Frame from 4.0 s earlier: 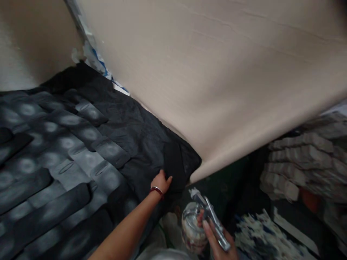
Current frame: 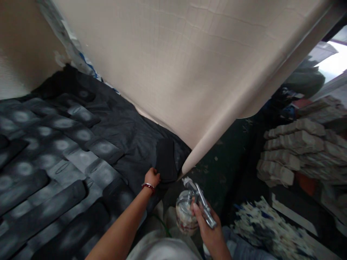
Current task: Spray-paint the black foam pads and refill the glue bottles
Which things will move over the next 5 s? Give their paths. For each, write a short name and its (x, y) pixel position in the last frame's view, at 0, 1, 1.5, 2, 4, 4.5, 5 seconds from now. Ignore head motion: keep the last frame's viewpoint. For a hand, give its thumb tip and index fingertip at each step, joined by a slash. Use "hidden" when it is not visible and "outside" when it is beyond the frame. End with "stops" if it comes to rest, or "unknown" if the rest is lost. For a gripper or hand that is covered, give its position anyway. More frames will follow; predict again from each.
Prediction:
metal spray gun with cup: (191, 206) hidden hidden (185, 210) hidden hidden (186, 217)
black foam pad: (166, 160) (158, 153) (128, 125) (101, 101) stops
black foam pad: hidden hidden hidden (165, 161) (164, 163) (113, 118) (112, 117)
left hand: (158, 174)/(157, 173) (148, 167)/(146, 163) unknown

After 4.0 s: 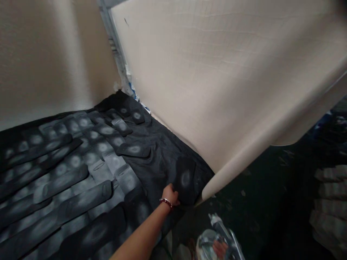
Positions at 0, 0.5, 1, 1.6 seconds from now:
black foam pad: (185, 179) (146, 130) stops
left hand: (176, 194)/(176, 191) (137, 137)/(137, 136) (166, 179)/(166, 180) (182, 194)/(178, 190)

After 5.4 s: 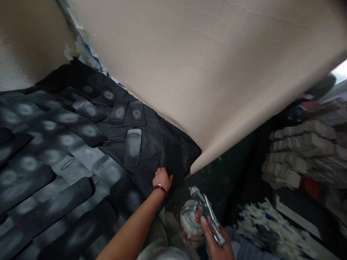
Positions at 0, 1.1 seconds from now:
metal spray gun with cup: (198, 217) (209, 234)
right hand: (204, 224)/(201, 219) (215, 236)/(208, 227)

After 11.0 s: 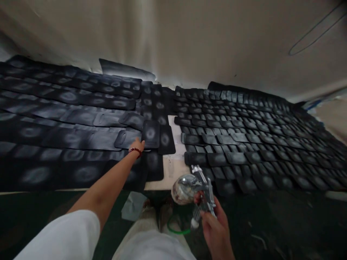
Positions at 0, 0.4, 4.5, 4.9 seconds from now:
metal spray gun with cup: (193, 190) (185, 165) hidden hidden
left hand: (144, 141)/(139, 139) (129, 179)/(129, 174) unknown
right hand: (201, 209)/(202, 195) (185, 181)/(187, 169) unknown

